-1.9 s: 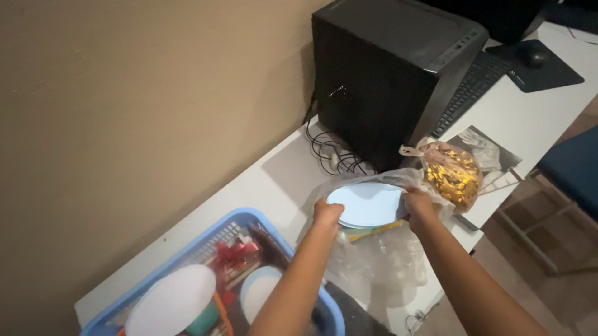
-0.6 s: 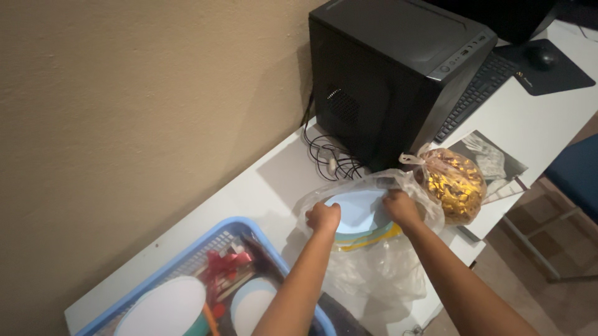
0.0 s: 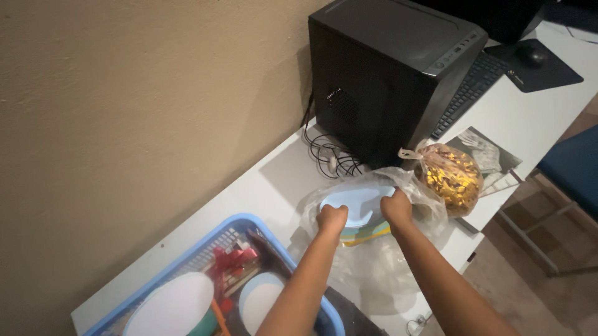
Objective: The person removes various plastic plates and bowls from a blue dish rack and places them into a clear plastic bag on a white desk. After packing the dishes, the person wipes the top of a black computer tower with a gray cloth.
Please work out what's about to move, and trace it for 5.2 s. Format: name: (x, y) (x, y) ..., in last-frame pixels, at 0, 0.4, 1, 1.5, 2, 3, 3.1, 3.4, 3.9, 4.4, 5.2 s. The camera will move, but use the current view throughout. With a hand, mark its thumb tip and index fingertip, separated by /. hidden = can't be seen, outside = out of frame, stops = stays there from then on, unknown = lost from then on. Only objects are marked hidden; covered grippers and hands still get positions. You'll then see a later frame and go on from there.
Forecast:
stack of white oval plates: (169, 306) (169, 306) (169, 306) (169, 306) (183, 302) (193, 288) (192, 285) (184, 282) (195, 281) (179, 301) (147, 300)
single small teal round plate: hidden hidden hidden hidden hidden hidden hidden hidden hidden (188, 291) (215, 270)
left hand: (343, 208)/(337, 213) (346, 207)/(335, 203) (287, 234)/(285, 222) (213, 258)/(211, 250) (164, 303)/(141, 297) (162, 288)/(156, 283) (173, 289)/(157, 286) (199, 321)/(156, 262) (200, 317)/(184, 260) (180, 292)/(216, 281) (150, 291)/(167, 264)
right hand: (388, 199)/(389, 187) (374, 207)/(386, 189) (314, 232)/(322, 209) (236, 260)/(236, 236) (212, 274)/(220, 251) (222, 262)/(226, 251) (221, 256)/(224, 244) (215, 251)/(217, 240) (215, 239)/(213, 249) (203, 267)/(211, 246) (236, 268)/(242, 265)

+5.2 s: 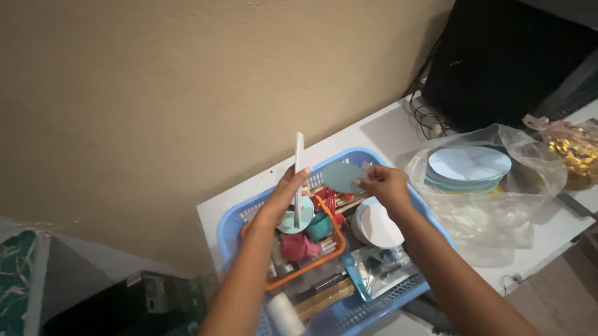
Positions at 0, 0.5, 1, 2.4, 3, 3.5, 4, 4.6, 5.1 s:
stack of white oval plates: (299, 179) (291, 163) (299, 160) (453, 163) (463, 164) (474, 165) (465, 161) stops
single small teal round plate: (343, 177) (306, 202) (298, 218) hidden hidden hidden hidden hidden hidden
left hand: (307, 170)/(306, 165) (305, 160)/(282, 146) (298, 147)/(310, 151) (436, 203)/(447, 147) (419, 166)/(412, 160) (429, 177)/(418, 168) (427, 173)/(408, 167) (438, 176)/(414, 169) (438, 178)/(412, 171)
right hand: (357, 182)/(363, 180) (315, 219)/(314, 214) (317, 219)/(325, 200) (476, 164)/(469, 157) (490, 179)/(485, 174) (503, 177)/(503, 169) (485, 169)/(495, 167) (484, 168)/(496, 165) (481, 170)/(486, 176)

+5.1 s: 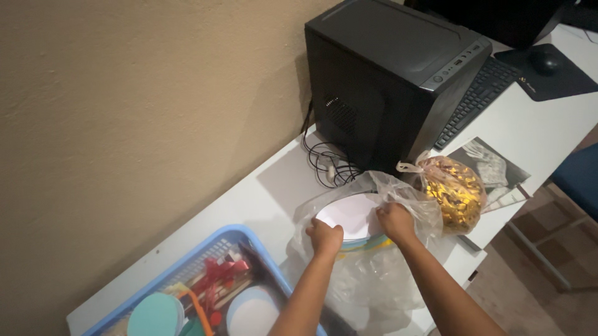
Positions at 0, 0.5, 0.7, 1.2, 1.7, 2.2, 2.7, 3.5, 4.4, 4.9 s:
stack of teal round plates: (156, 318) (156, 318) (156, 318) (156, 318) (156, 318) (156, 318) (168, 303) (170, 306) (202, 257) (278, 246)
clear plastic bag: (369, 245) (369, 245) (375, 248) (364, 244) (364, 247) (369, 259) stops
left hand: (337, 228)/(313, 220) (335, 222)/(316, 216) (350, 240)/(323, 234) (368, 291)/(357, 291) (352, 276)/(354, 270) (230, 269)/(221, 258) (193, 304)/(143, 298) (189, 316)/(144, 300) (184, 264)/(207, 245) (274, 244)/(276, 226)
right hand: (378, 210)/(385, 213) (386, 205)/(392, 219) (401, 231)/(400, 229) (381, 291)/(373, 280) (372, 257)/(364, 255) (284, 273)/(285, 264) (198, 284)/(200, 287) (175, 311)/(188, 297) (200, 270)/(215, 243) (283, 217)/(293, 215)

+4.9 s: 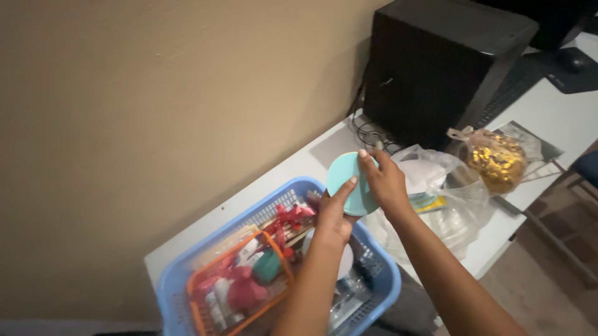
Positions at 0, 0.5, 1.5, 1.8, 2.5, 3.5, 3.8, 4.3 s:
stack of teal round plates: (355, 184) (424, 166) (439, 184) (445, 199) (419, 226) (392, 233) (397, 243) (394, 239)
clear plastic bag: (430, 205) (430, 205) (430, 205) (418, 210) (410, 210) (420, 206) stops
left hand: (354, 180)/(349, 174) (398, 159)/(400, 159) (403, 171)/(419, 173) (414, 211)/(409, 219) (392, 245)/(380, 247) (386, 229)/(376, 226) (383, 222)/(374, 214) (391, 237)/(380, 218)
right hand: (365, 155)/(367, 161) (451, 139)/(443, 148) (458, 161)/(450, 175) (439, 182)/(454, 185) (407, 218)/(421, 213) (400, 220)/(405, 243) (397, 234)/(404, 249) (403, 224)/(398, 234)

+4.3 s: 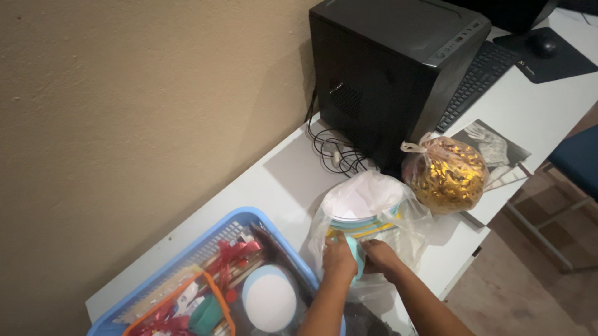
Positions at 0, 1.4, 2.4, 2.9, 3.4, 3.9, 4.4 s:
left hand: (350, 256)/(340, 234) (353, 246)/(335, 235) (343, 256)/(341, 230) (349, 243)/(345, 224) (339, 243)/(333, 211) (274, 263)/(272, 252) (286, 287)/(269, 251)
right hand: (363, 240)/(359, 249) (361, 245)/(369, 243) (360, 260)/(360, 248) (368, 245)/(371, 236) (351, 229)/(349, 222) (299, 309)/(307, 279) (302, 295)/(311, 280)

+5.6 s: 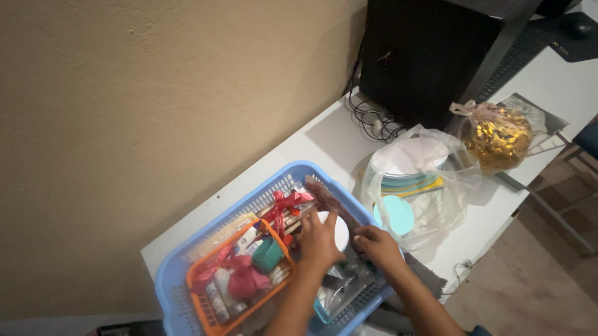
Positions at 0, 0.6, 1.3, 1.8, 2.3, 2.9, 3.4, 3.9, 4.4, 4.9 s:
stack of white round plates: (328, 233) (327, 231) (322, 228) (336, 215) (350, 207) (386, 189) (405, 182) (409, 193) (424, 201) (422, 210)
clear plastic bag: (420, 190) (420, 190) (420, 190) (420, 190) (420, 190) (420, 190) (420, 190) (420, 190) (407, 190) (411, 192)
left hand: (342, 258)/(335, 210) (339, 256)/(332, 207) (342, 252)/(330, 205) (353, 238)/(323, 182) (328, 194)/(329, 192) (350, 175)/(362, 174) (377, 172)/(376, 176) (385, 171)/(377, 179) (412, 216)/(404, 214) (419, 230)/(413, 228)
right hand: (357, 239)/(356, 234) (355, 239)/(352, 234) (344, 213)/(328, 221) (346, 208)/(337, 208) (366, 193)/(358, 189) (410, 172)/(400, 172) (418, 162)/(410, 159) (419, 185)/(408, 188) (443, 198)/(441, 199) (433, 204)/(430, 205)

